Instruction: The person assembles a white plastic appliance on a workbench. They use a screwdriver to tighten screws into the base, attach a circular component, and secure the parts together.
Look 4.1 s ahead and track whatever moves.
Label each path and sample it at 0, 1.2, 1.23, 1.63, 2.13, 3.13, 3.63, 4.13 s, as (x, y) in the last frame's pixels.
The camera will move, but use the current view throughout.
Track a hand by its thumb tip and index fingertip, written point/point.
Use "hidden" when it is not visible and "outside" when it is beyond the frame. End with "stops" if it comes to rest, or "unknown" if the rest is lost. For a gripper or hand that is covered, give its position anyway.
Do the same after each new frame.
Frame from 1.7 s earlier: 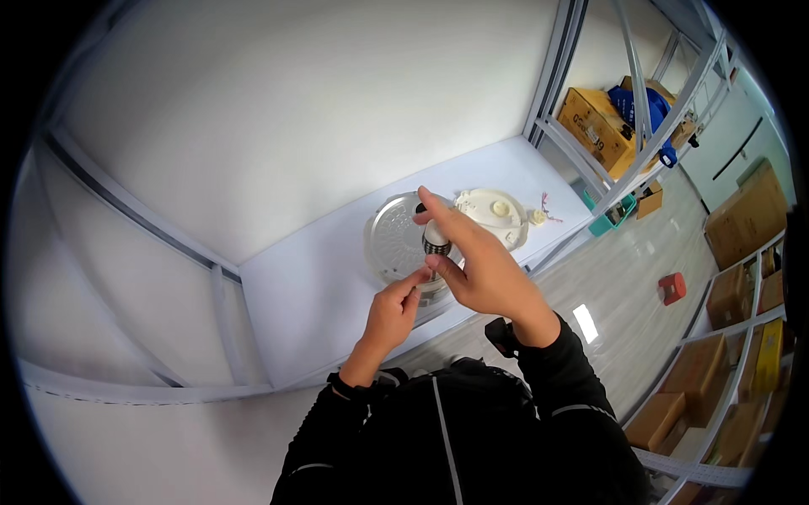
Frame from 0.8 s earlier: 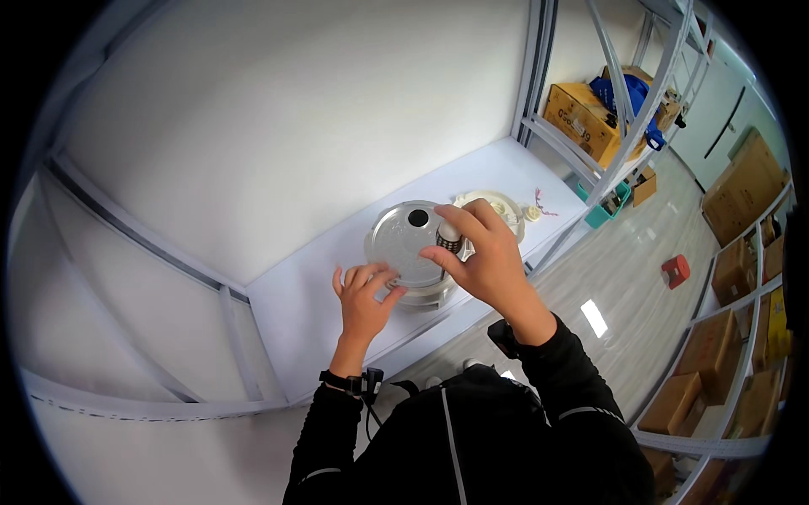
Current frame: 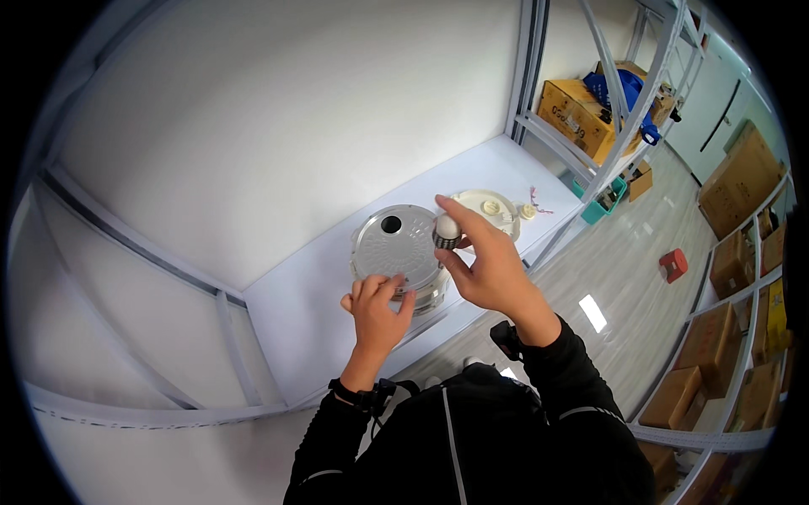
white rice cooker body with metal top: (398, 254) (381, 258) stops
red and black screwdriver: (444, 241) (447, 256) (445, 256) (447, 258) (446, 259) (434, 267) (425, 264) (412, 267)
right hand: (441, 254)/(436, 200) (441, 268)/(455, 213) (441, 268)/(454, 213) (441, 270)/(455, 217) (441, 273)/(454, 219) (431, 278)/(439, 223) (424, 274)/(431, 221) (414, 278)/(416, 219)

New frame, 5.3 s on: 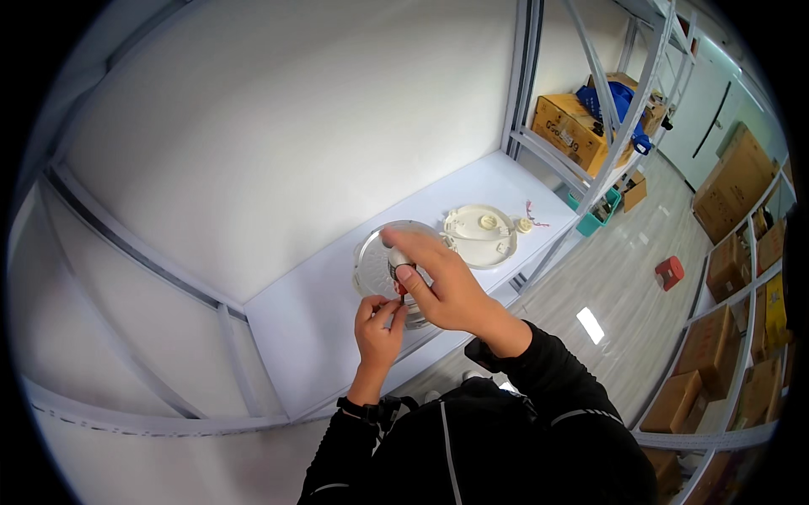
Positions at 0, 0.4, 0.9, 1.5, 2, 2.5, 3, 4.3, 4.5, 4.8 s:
right hand: (393, 276)/(386, 235) (384, 275)/(377, 247) (386, 282)/(382, 235) (381, 298)/(377, 249) (381, 298)/(375, 257) (394, 290)/(390, 249) (396, 295)/(387, 248) (382, 292)/(375, 249) (387, 288)/(378, 249) (379, 294)/(370, 251)

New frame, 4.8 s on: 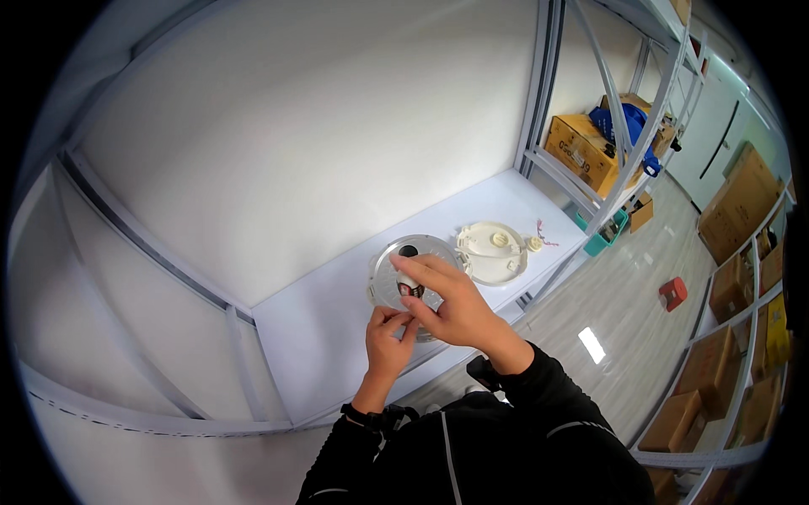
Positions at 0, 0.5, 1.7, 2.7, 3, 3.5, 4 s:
white rice cooker body with metal top: (399, 279) (399, 279) (399, 279) (420, 285) (416, 290) (374, 304) (362, 299)
red and black screwdriver: (410, 289) (405, 289) (420, 285) (512, 275) (494, 299) (438, 315) (462, 284)
left hand: (417, 321)/(413, 315) (417, 321)/(412, 314) (419, 322)/(414, 314) (415, 322)/(413, 315) (400, 332)/(395, 321) (359, 345)/(346, 334) (408, 327)/(396, 302)
right hand: (398, 305)/(393, 262) (402, 300)/(391, 258) (413, 296)/(409, 251) (513, 271)/(522, 238) (477, 303)/(476, 277) (419, 324)/(420, 286) (443, 276)/(449, 265)

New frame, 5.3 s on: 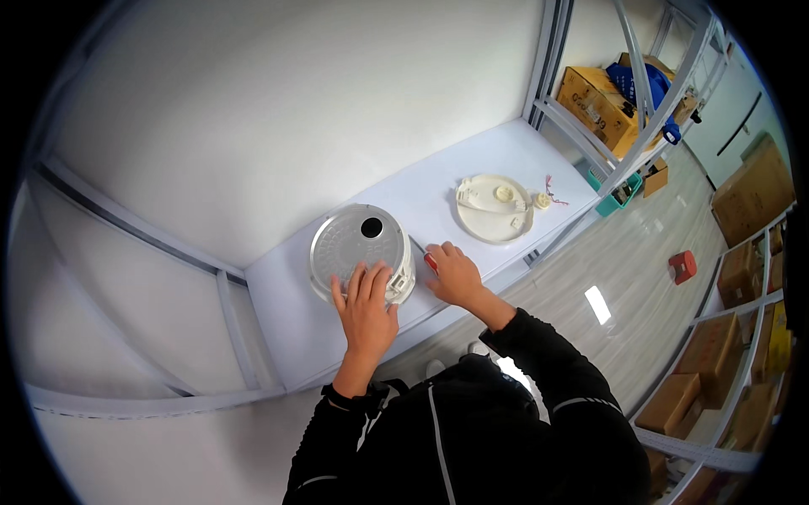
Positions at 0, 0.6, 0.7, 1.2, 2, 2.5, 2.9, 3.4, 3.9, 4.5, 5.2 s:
red and black screwdriver: (431, 261) hidden hidden hidden (451, 243) stops
round white plastic lid: (494, 208) (494, 208) (494, 208) (494, 208) (494, 208) (494, 208) (492, 206) (490, 208) (488, 212) (470, 192) (509, 185)
curved white plastic handle: (492, 211) (492, 211) (492, 211) (492, 211) (492, 211) (492, 211) (492, 211) (487, 209) (498, 157) (545, 109) (535, 113)
left hand: (393, 307)/(388, 271) (396, 300)/(388, 275) (396, 299)/(389, 274) (392, 297)/(387, 272) (395, 292)/(397, 256) (480, 244)/(478, 227) (487, 245)/(462, 242) (481, 242)/(462, 247) (468, 241)/(452, 243) (472, 224)/(470, 222) (486, 196)/(510, 197)
right hand: (430, 284)/(430, 252) (412, 289)/(385, 257) (411, 289)/(383, 257) (410, 286)/(387, 256) (442, 266)/(431, 230) (543, 215)/(541, 195) (536, 210)/(530, 194) (509, 225)/(503, 208) (523, 180)/(517, 167) (561, 143)/(543, 139) (531, 159)/(532, 149)

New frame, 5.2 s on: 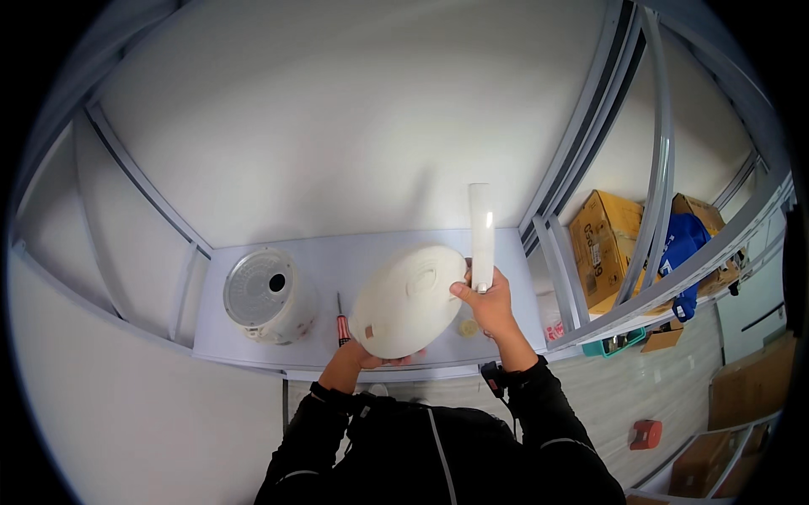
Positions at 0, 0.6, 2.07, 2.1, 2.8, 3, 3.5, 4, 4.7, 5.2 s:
round white plastic lid: (408, 302) (403, 289) (415, 292) (415, 292) (429, 292) (427, 293) (430, 295) (429, 290) (410, 287) (432, 297)
curved white plastic handle: (482, 236) (462, 249) (432, 296) (432, 295) (428, 299) (426, 299) (423, 302) (415, 309) (410, 301) (426, 313)
left hand: (380, 301)/(419, 311) (376, 311)/(376, 292) (399, 308)/(394, 290) (399, 308)/(394, 290) (412, 308)/(397, 272) (411, 308)/(396, 273) (409, 303)/(398, 279) (407, 307)/(388, 280) (384, 307)/(375, 284) (423, 323)/(410, 280)
right hand: (450, 285)/(461, 273) (452, 284)/(467, 271) (432, 307)/(435, 277) (432, 308)/(434, 278) (427, 313)/(428, 282) (425, 315)/(426, 283) (420, 321)/(418, 279) (411, 322)/(406, 279) (451, 305)/(459, 266) (443, 323)/(439, 287)

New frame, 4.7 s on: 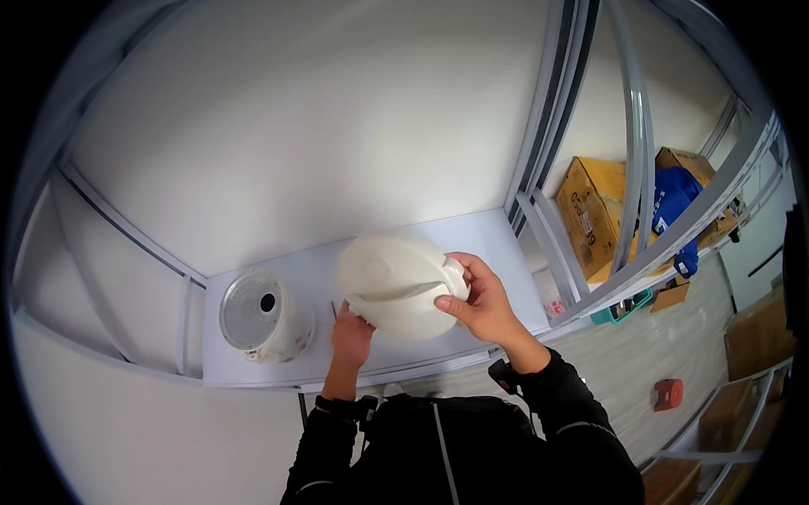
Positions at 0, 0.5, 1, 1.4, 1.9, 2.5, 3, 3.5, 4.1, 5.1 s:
round white plastic lid: (397, 287) (417, 295) (420, 315) (420, 318) (425, 282) (395, 313) (402, 324) (399, 323) (402, 316) (405, 318)
curved white plastic handle: (399, 300) (414, 311) (418, 327) (418, 329) hidden hidden hidden hidden hidden hidden
small translucent ring: hidden hidden hidden hidden hidden hidden (459, 305) hidden hidden (435, 278)
left hand: (376, 310)/(365, 287) (413, 321)/(391, 281) (426, 339)/(392, 313) (423, 337)/(389, 319) (370, 303)/(376, 283) (383, 356)/(373, 322) (384, 365)/(381, 336) (384, 361)/(379, 335) (390, 351)/(386, 328) (396, 342)/(384, 333)
right hand: (437, 300)/(440, 259) (432, 318)/(422, 283) (433, 329)/(434, 299) (434, 331)/(448, 313) (438, 333)/(445, 325) (479, 301)/(484, 295) (476, 330)/(475, 306) (461, 324)/(464, 303) (464, 302)/(465, 300) (437, 289)/(441, 284)

